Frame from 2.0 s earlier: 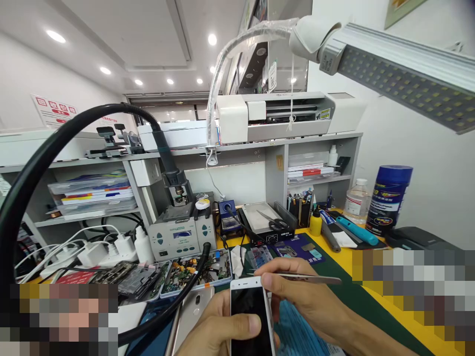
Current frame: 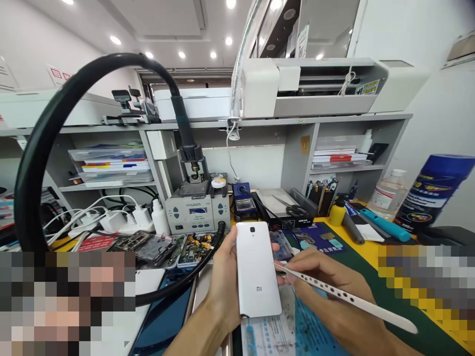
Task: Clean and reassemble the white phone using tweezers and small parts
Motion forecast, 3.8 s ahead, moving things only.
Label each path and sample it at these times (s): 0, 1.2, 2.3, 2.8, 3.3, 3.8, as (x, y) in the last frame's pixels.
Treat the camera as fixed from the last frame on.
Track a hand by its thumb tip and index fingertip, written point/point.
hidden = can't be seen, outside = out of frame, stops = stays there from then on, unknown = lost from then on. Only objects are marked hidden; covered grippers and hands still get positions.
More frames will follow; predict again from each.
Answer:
perforated metal tweezers: (341, 296) (291, 327) (293, 330) (293, 329) (301, 323) (309, 316)
left hand: (238, 225)/(273, 237) (235, 228)/(281, 252) (235, 232)/(271, 236) (234, 230)/(275, 241) (231, 231)/(274, 239) (231, 232)/(272, 238)
right hand: (289, 276)/(284, 272) (287, 318)/(281, 316) (289, 317)/(281, 316) (292, 319)/(283, 320) unknown

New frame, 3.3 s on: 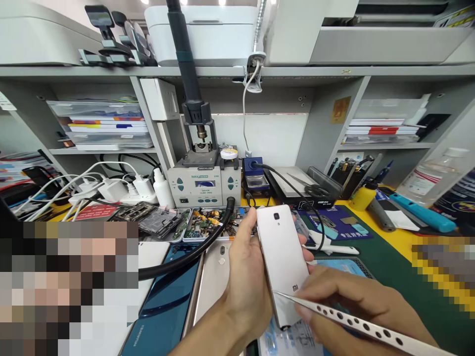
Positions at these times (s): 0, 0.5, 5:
white Mi smartphone: (284, 264) (284, 265) (302, 240)
perforated metal tweezers: (341, 326) (355, 320) hidden
left hand: (249, 209)/(303, 221) (249, 209)/(299, 219) (328, 256)/(281, 211)

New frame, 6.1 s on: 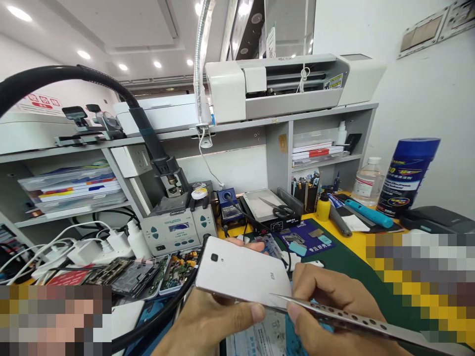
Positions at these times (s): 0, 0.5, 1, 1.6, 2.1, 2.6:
white Mi smartphone: (243, 275) (245, 274) (245, 274) (244, 271) (222, 257) (218, 260)
perforated metal tweezers: (349, 319) (350, 320) (352, 327) (349, 320) (347, 226) (337, 273)
left hand: (263, 298)/(241, 243) (266, 297)/(240, 243) (261, 294)/(241, 243) (259, 290)/(237, 243) (214, 242)/(227, 236) (210, 241)/(226, 236)
right hand: (289, 307)/(304, 319) (289, 305)/(304, 322) (290, 299)/(300, 323) (291, 286)/(300, 309) (311, 219)/(315, 226) (317, 245)/(321, 246)

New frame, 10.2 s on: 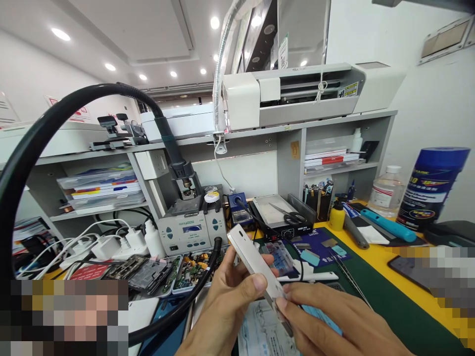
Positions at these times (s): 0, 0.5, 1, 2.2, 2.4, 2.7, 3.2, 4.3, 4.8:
white Mi smartphone: (259, 273) (259, 273) (260, 274) (260, 275) (259, 270) (246, 265) (268, 270) (271, 309) (270, 309)
small thin metal pry blade: hidden hidden hidden hidden (299, 282) (310, 268) (305, 266) (293, 286) (294, 289)
left hand: (264, 273)/(251, 236) (263, 274)/(249, 235) (264, 277)/(249, 234) (263, 276)/(248, 235) (263, 273)/(238, 237) (267, 272)/(227, 241) (270, 289)/(256, 244) (292, 286)/(280, 272) (295, 287)/(281, 273)

